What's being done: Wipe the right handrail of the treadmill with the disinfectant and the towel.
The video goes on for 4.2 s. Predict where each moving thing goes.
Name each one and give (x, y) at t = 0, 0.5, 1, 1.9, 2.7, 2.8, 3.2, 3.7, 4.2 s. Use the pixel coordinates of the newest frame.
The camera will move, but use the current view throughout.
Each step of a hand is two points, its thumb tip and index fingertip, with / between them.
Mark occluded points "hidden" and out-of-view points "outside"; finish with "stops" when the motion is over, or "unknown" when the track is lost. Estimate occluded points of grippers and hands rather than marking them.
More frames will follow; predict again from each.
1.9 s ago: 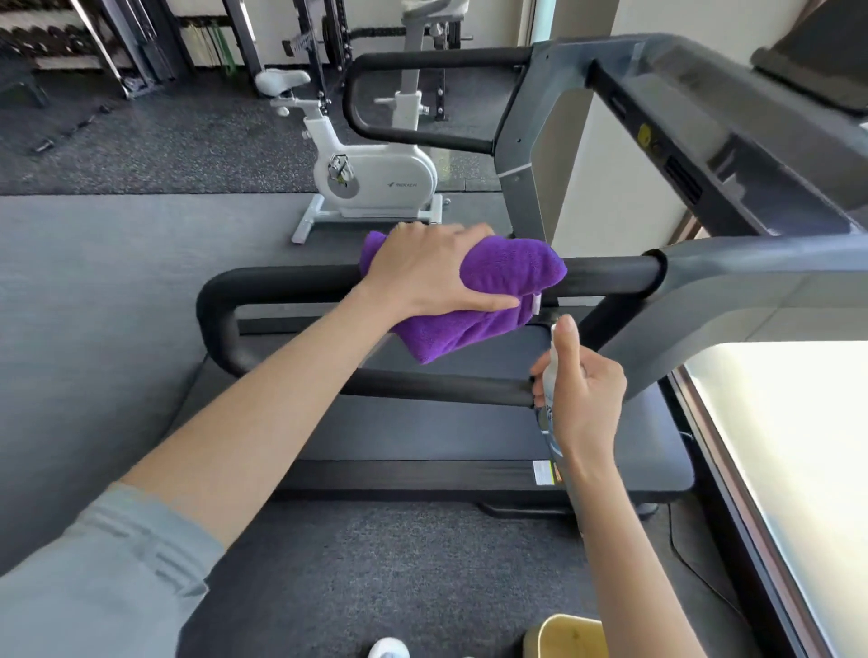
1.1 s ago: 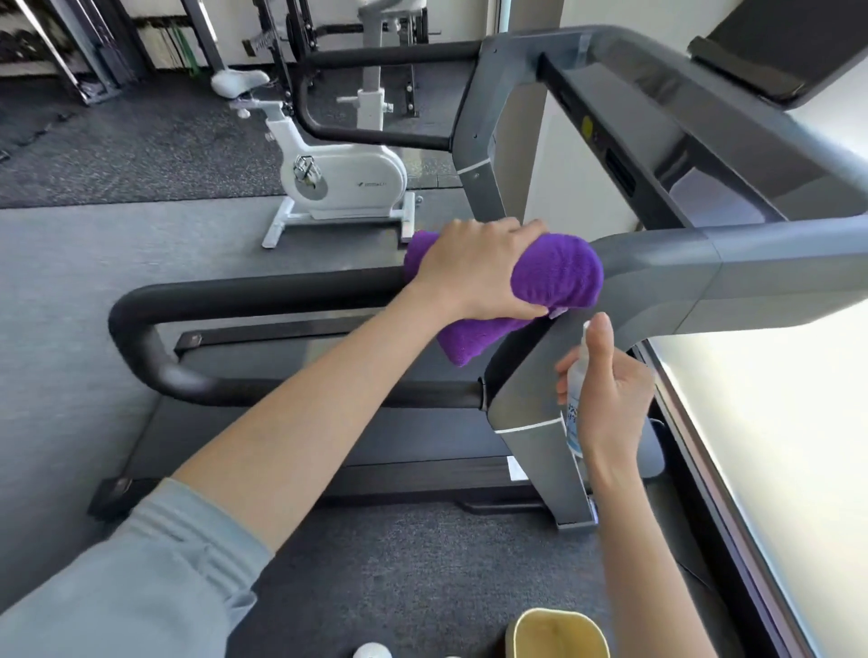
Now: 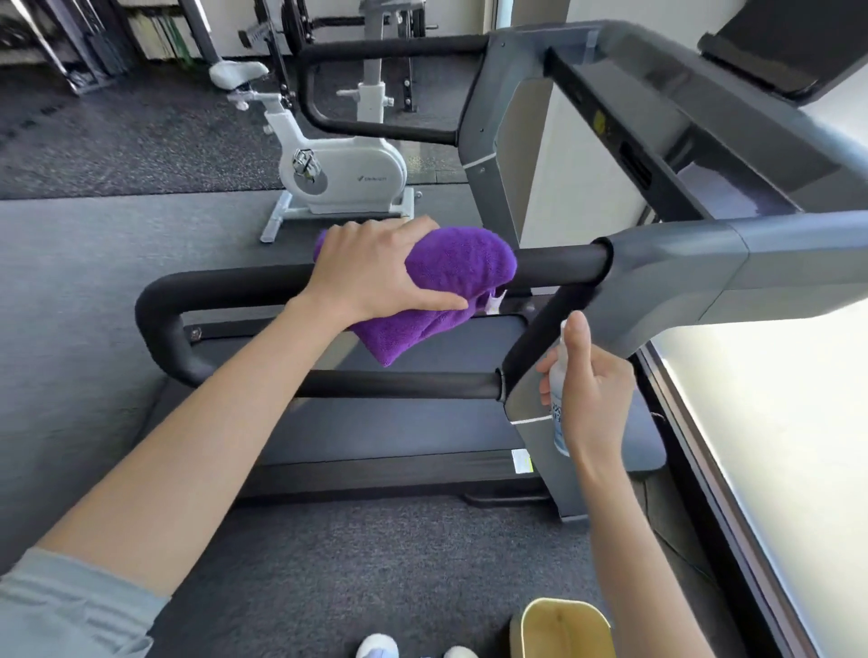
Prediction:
purple towel: (418, 285) (235, 298) (171, 320) (240, 369) (433, 378) (467, 380) (368, 383) (213, 377) (170, 332)
small disinfectant spray bottle: (560, 388) (415, 378) (327, 400) (385, 421) (530, 429) (526, 428) (483, 435) (401, 431) (323, 415)
left hand: (471, 306)/(436, 236) (286, 324)/(261, 241) (203, 318)/(127, 287) (256, 346)/(218, 392) (450, 353)/(422, 398) (478, 357)/(454, 400) (370, 360)/(353, 383) (227, 355)/(173, 369) (199, 324)/(141, 286)
right hand: (578, 313)/(540, 373) (418, 303)/(403, 376) (319, 327)/(328, 397) (381, 359)/(383, 422) (535, 367)/(519, 429) (529, 366)/(515, 429) (484, 369)/(474, 434) (399, 365)/(397, 430) (323, 347)/(319, 416)

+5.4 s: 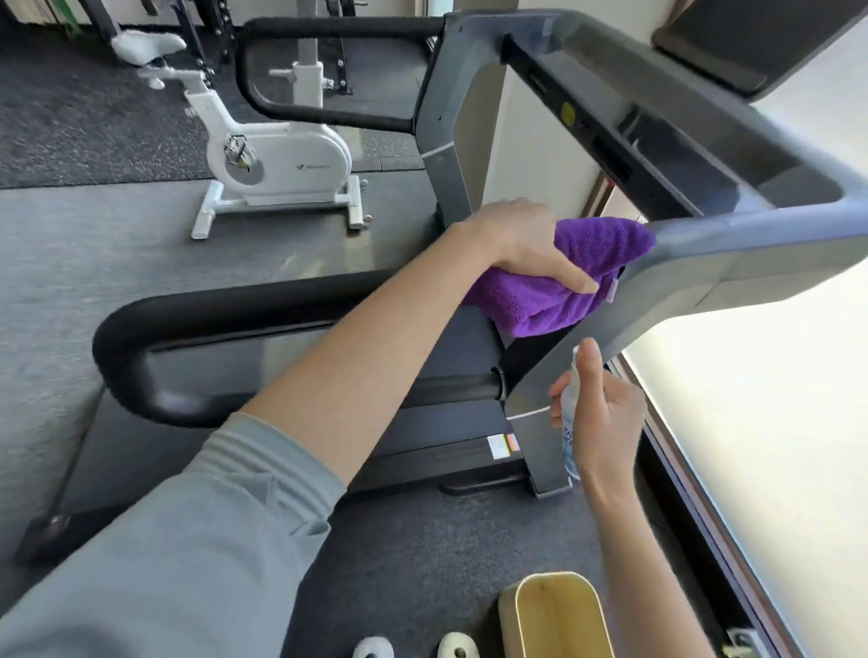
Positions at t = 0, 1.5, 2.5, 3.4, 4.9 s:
purple towel: (559, 271) (336, 307) (271, 405) (300, 410) (416, 402)
small disinfectant spray bottle: (570, 414) (498, 430) (481, 466) (489, 448) (508, 434)
left hand: (596, 288)/(544, 263) (408, 314)/(370, 233) (315, 410)/(304, 351) (332, 390)/(298, 386) (457, 413)/(442, 361)
right hand: (589, 338)/(552, 400) (513, 355)/(485, 412) (491, 386)/(471, 451) (497, 378)/(476, 440) (517, 368)/(495, 428)

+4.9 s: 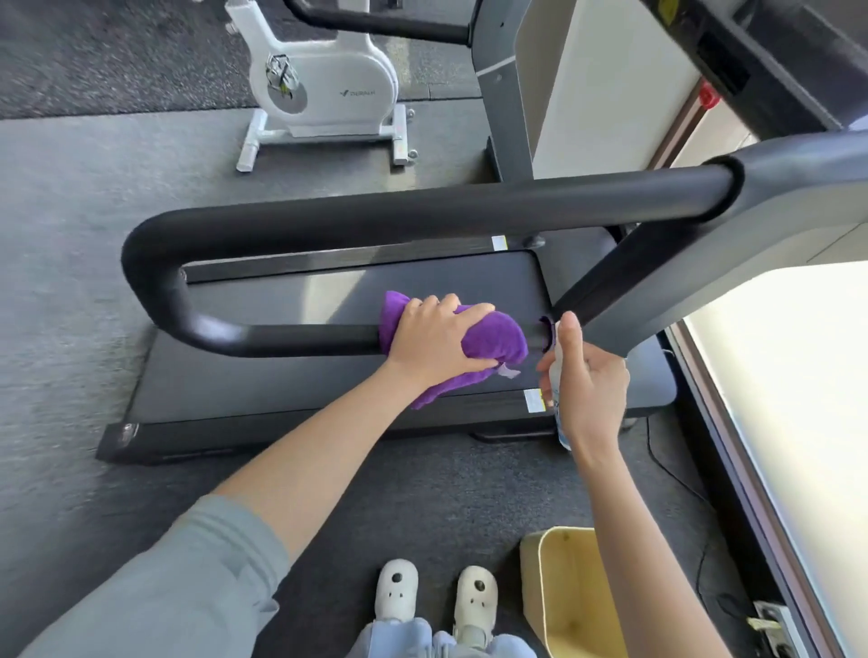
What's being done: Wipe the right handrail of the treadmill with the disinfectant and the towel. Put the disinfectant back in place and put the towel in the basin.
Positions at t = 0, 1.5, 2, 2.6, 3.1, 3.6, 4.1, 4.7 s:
purple towel: (454, 346) (432, 366) (741, 185) outside outside outside outside outside
small disinfectant spray bottle: (557, 387) (597, 403) outside outside outside outside outside hidden
left hand: (498, 361)/(485, 304) (475, 345)/(468, 302) outside/(780, 100) outside outside outside outside outside/(801, 634)
right hand: (575, 314)/(540, 379) (567, 324)/(573, 381) outside outside outside outside outside outside

